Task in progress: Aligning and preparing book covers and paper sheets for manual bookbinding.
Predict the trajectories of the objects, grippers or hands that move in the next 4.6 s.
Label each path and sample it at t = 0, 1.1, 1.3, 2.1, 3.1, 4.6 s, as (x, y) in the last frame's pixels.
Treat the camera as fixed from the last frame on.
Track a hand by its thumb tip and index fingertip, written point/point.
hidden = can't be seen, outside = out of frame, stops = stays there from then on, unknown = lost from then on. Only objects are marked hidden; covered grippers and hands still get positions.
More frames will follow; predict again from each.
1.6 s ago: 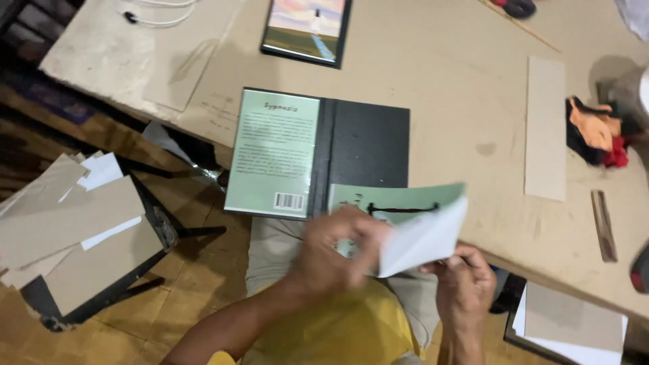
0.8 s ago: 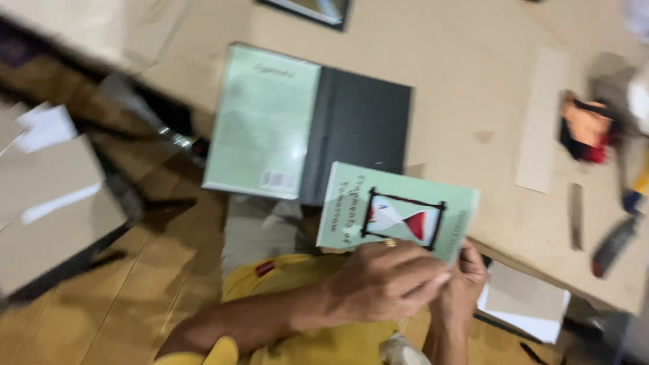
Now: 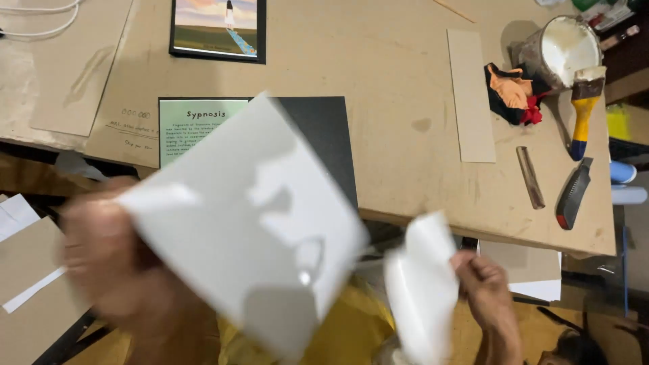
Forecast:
green hourglass cover sticker: (248, 218) (389, 214) (420, 222) (412, 223) (464, 248) (388, 180)
black hardcover case with green synopsis panel: (289, 127) (289, 127) (289, 127) (299, 171) (342, 150) (342, 150)
left hand: (108, 215)/(142, 207) (354, 278)/(386, 242) (349, 264)/(339, 202) (358, 218)/(334, 147) (322, 163)/(279, 117) (305, 173)/(294, 139)
right hand: (454, 261)/(452, 264) (419, 227)/(414, 219) (444, 217)/(439, 207) (435, 227)/(432, 212) (485, 245)/(481, 231) (425, 219)/(434, 208)

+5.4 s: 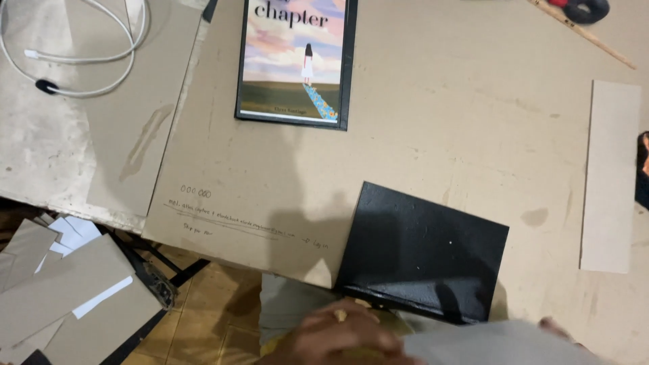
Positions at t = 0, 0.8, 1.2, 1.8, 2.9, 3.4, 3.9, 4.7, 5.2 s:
green hourglass cover sticker: (487, 347) (444, 353) (461, 297) (439, 257) (435, 253) (433, 252) (418, 254) (414, 251) (424, 251)
left hand: outside/(416, 356) (365, 321)/(344, 280) (371, 285)/(380, 281) (361, 232)/(369, 200) (365, 224)/(371, 192) (364, 223)/(373, 187) (359, 223)/(368, 194) (357, 219)/(366, 193) (359, 226)/(369, 191)
right hand: (617, 309)/(598, 290) outside unknown

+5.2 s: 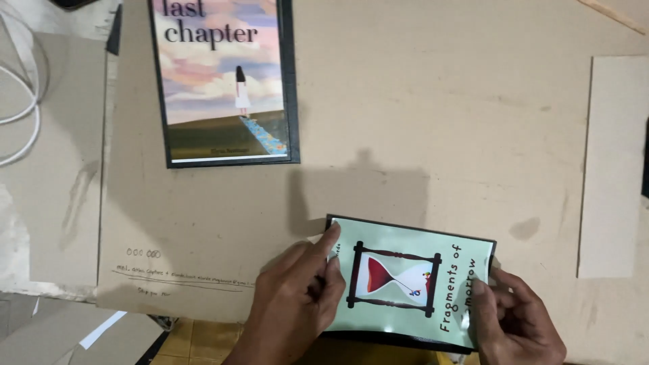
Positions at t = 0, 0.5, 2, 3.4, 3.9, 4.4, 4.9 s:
green hourglass cover sticker: (408, 282) (394, 284) (395, 281) (404, 256) (394, 287) (395, 261) (397, 259)
left hand: (333, 263)/(338, 228) (327, 260)/(335, 228) (329, 259)/(329, 216) (330, 296)/(335, 209) (308, 304)/(329, 206) (360, 287)/(356, 223) (366, 324)/(351, 220)
right hand: (478, 284)/(496, 269) (471, 288)/(491, 269) (471, 284)/(489, 264) (476, 271)/(497, 261) (479, 301)/(498, 287) (401, 272)/(430, 225) (376, 337)/(387, 291)

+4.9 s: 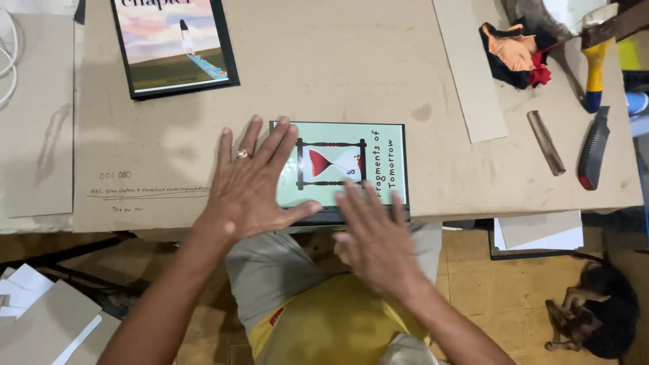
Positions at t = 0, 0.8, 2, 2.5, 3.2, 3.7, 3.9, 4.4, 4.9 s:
green hourglass cover sticker: (340, 165) (333, 164) (321, 232) (322, 198) (171, 32) hidden hidden hidden hidden
black hardcover case with green synopsis panel: (339, 173) (339, 173) (281, 257) (309, 211) (162, 33) hidden hidden hidden hidden
left hand: (321, 207)/(292, 131) (282, 174)/(258, 129) (209, 258)/(222, 234) (262, 217)/(284, 204) (146, 43)/(91, 21) (189, 78)/(186, 64) unknown
right hand: (337, 234)/(338, 194) (376, 160)/(377, 127) (359, 266)/(342, 246) (359, 234)/(352, 196) (203, 63)/(211, 22) (340, 236)/(315, 196) (458, 276)/(440, 252) (501, 282)/(508, 275) (510, 287)/(511, 289)

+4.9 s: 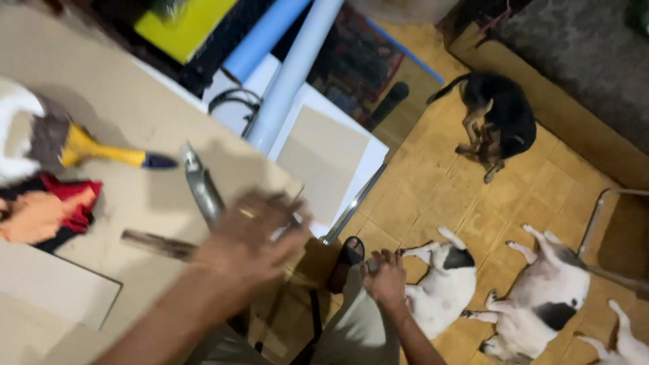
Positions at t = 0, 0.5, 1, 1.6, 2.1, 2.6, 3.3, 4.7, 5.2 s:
left hand: (248, 280)/(310, 227) (325, 333)/(317, 323) (406, 241)/(394, 251) outside outside outside outside outside/(440, 16) outside/(439, 3)
right hand: (362, 264)/(372, 253) (432, 364)/(429, 343) (500, 266)/(492, 269) outside outside outside outside outside outside

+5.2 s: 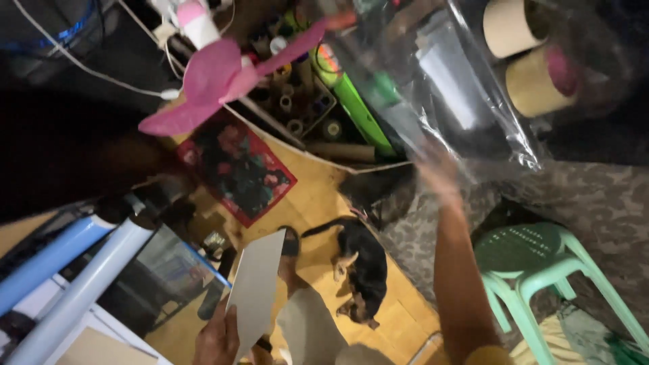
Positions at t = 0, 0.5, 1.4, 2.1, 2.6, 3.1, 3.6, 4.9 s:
large white paper sheet: (256, 289) (256, 285) (246, 277) (209, 326) outside outside outside outside
smaller white paper sheet: hidden (445, 71) (446, 67) (412, 112) (203, 309) outside outside outside
clear plastic cover sheet: (446, 96) (449, 98) (450, 83) (418, 101) hidden hidden hidden hidden
left hand: (233, 309)/(231, 293) (236, 304)/(235, 290) (235, 306)/(230, 294) (172, 352)/(181, 330) outside outside outside outside
right hand: (427, 141)/(421, 145) (439, 102)/(460, 87) (457, 105)/(458, 113) (388, 173)/(383, 154) outside outside outside outside

